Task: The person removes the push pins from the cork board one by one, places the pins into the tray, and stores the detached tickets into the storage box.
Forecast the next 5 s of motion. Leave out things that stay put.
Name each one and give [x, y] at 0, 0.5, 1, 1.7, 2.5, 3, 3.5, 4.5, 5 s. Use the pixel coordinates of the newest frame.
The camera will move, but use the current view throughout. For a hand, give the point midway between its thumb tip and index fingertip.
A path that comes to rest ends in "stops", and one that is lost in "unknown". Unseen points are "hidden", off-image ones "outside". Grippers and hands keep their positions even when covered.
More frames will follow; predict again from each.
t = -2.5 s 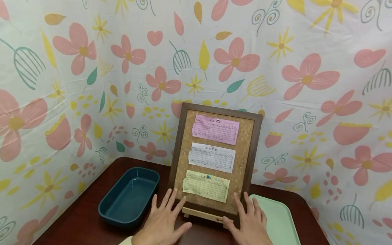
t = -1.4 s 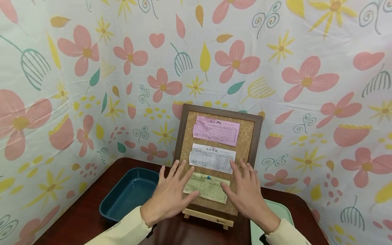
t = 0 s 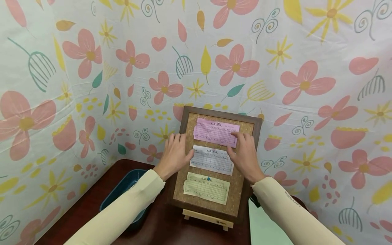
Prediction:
pink ticket: [216, 133] [216, 133] [216, 133] [216, 133] [214, 132] [215, 131] [214, 131] [175, 136] [155, 144]
pale green push pin: [219, 124] [219, 124] [219, 124] [218, 122] [217, 122] [219, 124] [231, 128] hidden hidden
left hand: [197, 142] [198, 136] [199, 133] [203, 131] [204, 131] [203, 131] [201, 130] [162, 139] [139, 150]
right hand: [236, 139] [233, 130] [225, 127] [223, 123] [223, 122] [224, 123] [236, 128] [267, 156] [273, 176]

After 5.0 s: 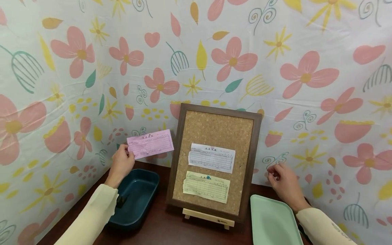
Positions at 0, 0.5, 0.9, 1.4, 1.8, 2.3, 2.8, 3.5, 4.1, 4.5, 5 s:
pink ticket: [151, 144] [131, 182] [132, 192] [137, 191] [132, 196] stops
left hand: [136, 150] [124, 178] [129, 199] [131, 205] [137, 196] [170, 178] [189, 176] [195, 174] [196, 177] stops
right hand: [274, 174] [275, 201] [272, 221] [271, 227] [272, 228] [266, 207] [244, 192] [215, 179] stops

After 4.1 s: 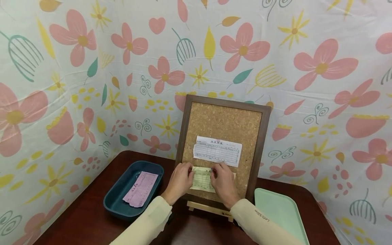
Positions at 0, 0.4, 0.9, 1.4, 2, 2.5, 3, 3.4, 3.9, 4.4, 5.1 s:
yellow ticket: [207, 180] [207, 180] [207, 180] [207, 181] [209, 180] [205, 179] [191, 176] [178, 177] [162, 179] [144, 178] [139, 191]
left hand: [201, 171] [201, 172] [202, 173] [202, 172] [200, 170] [193, 169] [178, 167] [166, 169] [149, 170] [128, 175] [124, 187]
right hand: [218, 172] [218, 173] [218, 172] [218, 173] [222, 177] [229, 177] [237, 180] [244, 185] [256, 192] [268, 202] [272, 221]

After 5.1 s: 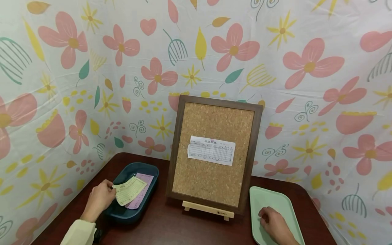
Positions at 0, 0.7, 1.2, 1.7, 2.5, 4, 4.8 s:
yellow ticket: [130, 191] [124, 199] stops
left hand: [119, 188] [126, 188] [152, 178] [171, 165] [192, 148] [198, 143] [198, 142]
right hand: [267, 218] [265, 220] [265, 194] [257, 174] [230, 148] [217, 141] [218, 142]

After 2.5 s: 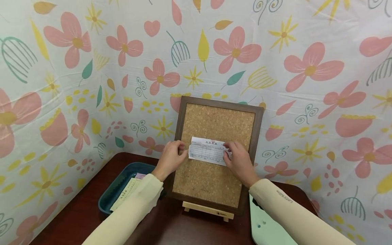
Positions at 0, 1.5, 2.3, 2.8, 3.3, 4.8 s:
white ticket: [211, 152] [211, 152] [208, 151] [210, 152] [203, 154] [139, 172]
pink push pin: [214, 142] [213, 141] [212, 141] [219, 143] [227, 150] hidden
left hand: [193, 148] [199, 143] [199, 143] [197, 143] [190, 145] [126, 167]
right hand: [230, 149] [218, 142] [219, 143] [224, 146] [234, 153] [265, 193]

